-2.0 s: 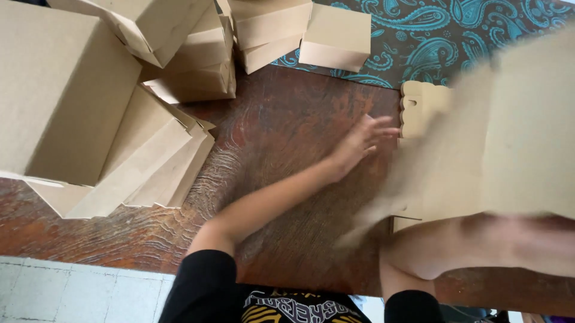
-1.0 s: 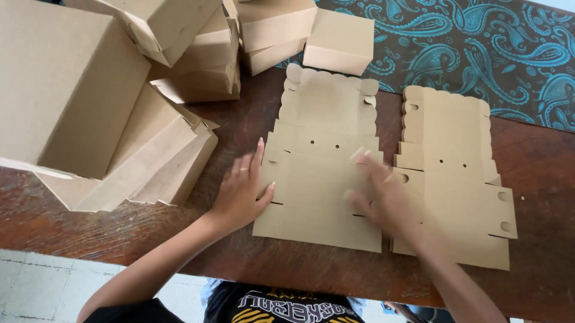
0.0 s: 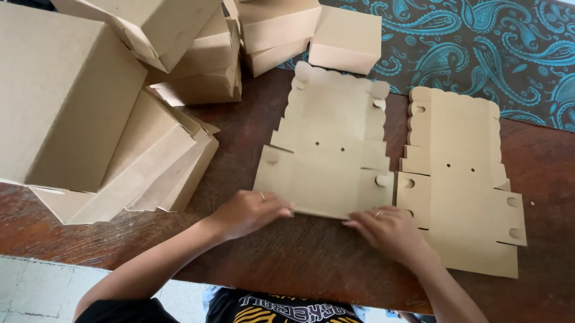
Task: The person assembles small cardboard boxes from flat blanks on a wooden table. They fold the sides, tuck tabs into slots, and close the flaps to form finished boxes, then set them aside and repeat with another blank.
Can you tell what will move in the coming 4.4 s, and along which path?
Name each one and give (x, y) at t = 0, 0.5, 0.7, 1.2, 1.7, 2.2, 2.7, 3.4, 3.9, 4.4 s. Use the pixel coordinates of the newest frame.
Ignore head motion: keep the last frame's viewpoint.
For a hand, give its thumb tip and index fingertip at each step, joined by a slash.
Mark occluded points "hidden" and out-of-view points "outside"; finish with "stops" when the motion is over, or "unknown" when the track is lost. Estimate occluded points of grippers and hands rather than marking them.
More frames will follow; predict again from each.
brown cardboard box blank with scalloped edge: (329, 148) (327, 151) (327, 151) (329, 155) (326, 164) (330, 150) (326, 166) (336, 170) (324, 156) (326, 156)
left hand: (287, 215)/(293, 208) (278, 195)/(288, 180) (285, 216)/(288, 181) (277, 208)/(272, 207) (271, 188)/(256, 151) (273, 186)/(251, 138) (279, 188)/(263, 154) (284, 197)/(275, 169) (282, 192)/(260, 156) (274, 201)/(264, 149)
right hand: (351, 225)/(350, 219) (344, 210)/(346, 181) (345, 211)/(345, 183) (381, 260)/(351, 198) (380, 196)/(368, 193) (382, 198)/(429, 159) (360, 193)/(390, 152) (430, 174)/(426, 151) (327, 230)/(326, 188) (338, 212)/(349, 172)

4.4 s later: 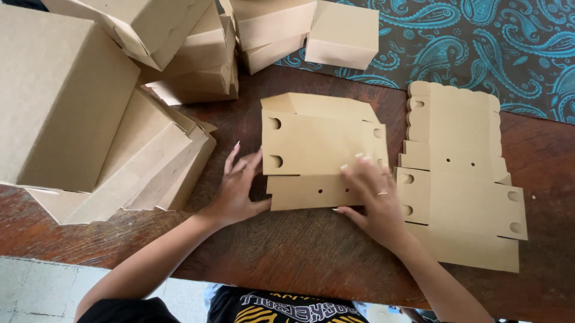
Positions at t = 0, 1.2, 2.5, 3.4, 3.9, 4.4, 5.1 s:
brown cardboard box blank with scalloped edge: (323, 153) (326, 145) (321, 168) (316, 123) (321, 146) (330, 144) (325, 146)
left hand: (272, 199)/(260, 147) (274, 181)/(260, 152) (244, 257)/(269, 189) (273, 177)/(271, 180) (263, 177)/(257, 148) (277, 202)/(267, 149) (292, 218)/(300, 195)
right hand: (336, 209)/(346, 168) (362, 185)/(374, 199) (380, 204)/(369, 189) (376, 186)/(375, 185) (367, 199)/(388, 211) (367, 208)/(374, 183) (379, 203)/(381, 162)

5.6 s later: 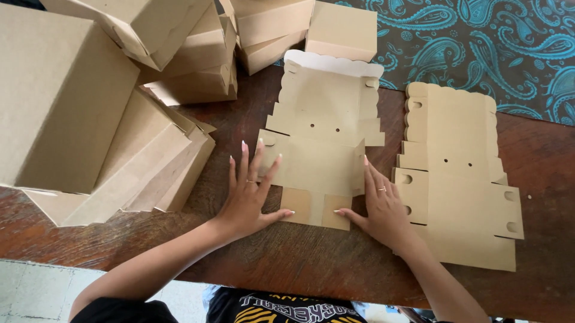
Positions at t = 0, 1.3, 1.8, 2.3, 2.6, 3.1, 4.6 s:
brown cardboard box blank with scalloped edge: (324, 142) (331, 146) (330, 153) (328, 160) (327, 161) (325, 164) (322, 203)
left hand: (292, 214)/(283, 162) (300, 218)/(314, 187) (306, 236)/(315, 180) (302, 205)/(302, 195) (297, 200)/(290, 163) (296, 206)/(298, 153) (299, 210)/(309, 175)
right hand: (335, 211)/(363, 159) (329, 216)/(327, 179) (334, 220)/(329, 187) (339, 204)/(340, 196) (340, 201)/(378, 157) (336, 206)/(357, 159) (332, 214)/(345, 164)

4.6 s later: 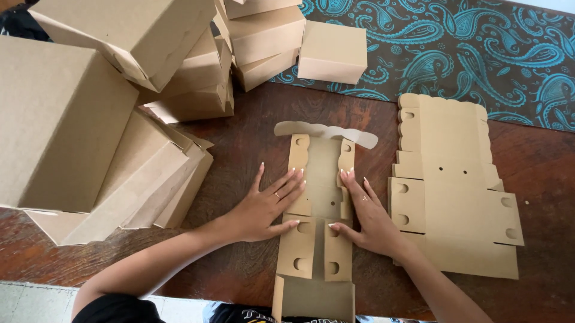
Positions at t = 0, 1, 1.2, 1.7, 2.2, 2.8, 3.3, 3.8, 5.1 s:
brown cardboard box blank with scalloped edge: (319, 215) (322, 220) (322, 219) (323, 215) (323, 206) (346, 166) (315, 165) (323, 160) (317, 166)
left hand: (297, 223)/(305, 188) (303, 215)/(298, 140) (317, 204)/(307, 147) (317, 203)/(305, 153) (308, 180)/(307, 153) (316, 266)/(337, 199) (302, 254)/(308, 213) (284, 219)/(303, 215) (291, 235)/(293, 189)
right hand: (329, 226)/(341, 175) (336, 203)/(362, 143) (326, 195)/(345, 150) (338, 215)/(335, 176) (322, 247)/(325, 186) (343, 194)/(351, 163) (337, 281)/(336, 193) (333, 232)/(323, 221) (328, 233)/(331, 200)

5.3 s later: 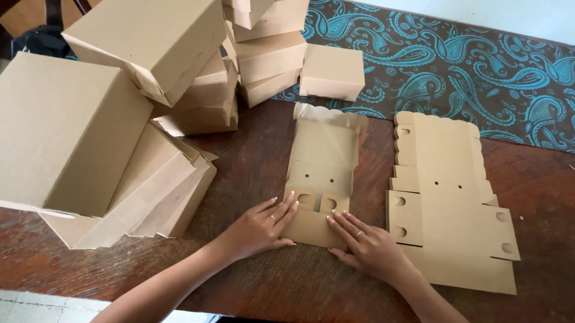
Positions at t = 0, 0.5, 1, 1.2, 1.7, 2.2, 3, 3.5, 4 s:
brown cardboard box blank with scalloped edge: (321, 179) (325, 185) (320, 194) (319, 187) (320, 189) (323, 188) (325, 191) stops
left hand: (295, 243)/(297, 204) (294, 240)/(295, 206) (291, 241)/(296, 215) (292, 223)/(293, 210) (294, 232)/(284, 211) (293, 225)/(285, 209) (285, 228)/(288, 193) (287, 234)/(309, 229) (289, 231)/(284, 208)
right hand: (331, 248)/(330, 219) (344, 235)/(337, 218) (344, 242)/(328, 226) (345, 225)/(340, 217) (348, 219)/(346, 224) (336, 232)/(347, 231) (346, 244)/(377, 215) (348, 244)/(344, 234) (353, 248)/(346, 240)

